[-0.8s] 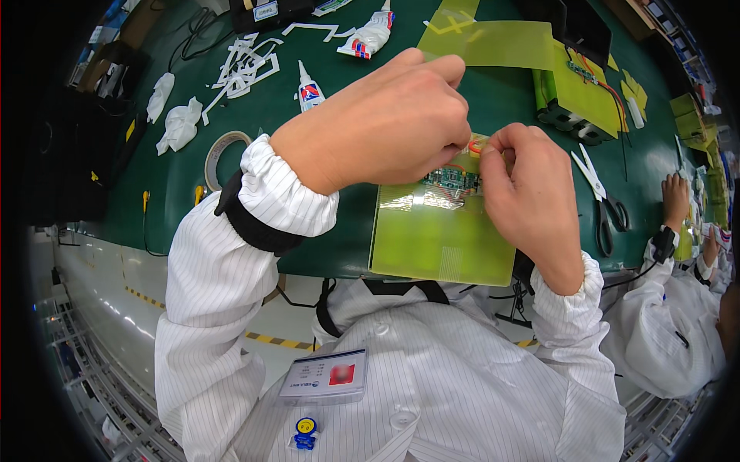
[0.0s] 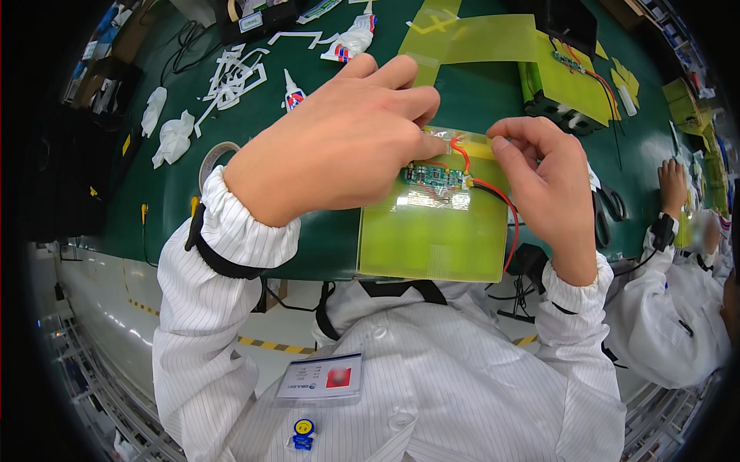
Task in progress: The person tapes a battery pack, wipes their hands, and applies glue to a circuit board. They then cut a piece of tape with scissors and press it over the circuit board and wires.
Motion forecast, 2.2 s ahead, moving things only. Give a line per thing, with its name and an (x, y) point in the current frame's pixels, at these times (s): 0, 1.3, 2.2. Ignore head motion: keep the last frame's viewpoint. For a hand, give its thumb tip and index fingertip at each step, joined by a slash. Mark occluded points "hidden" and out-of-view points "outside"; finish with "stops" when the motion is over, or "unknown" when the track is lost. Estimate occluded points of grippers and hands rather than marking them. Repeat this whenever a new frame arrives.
right hand: (501, 143)/(500, 136) (481, 157)/(489, 155) (476, 156)/(483, 154)

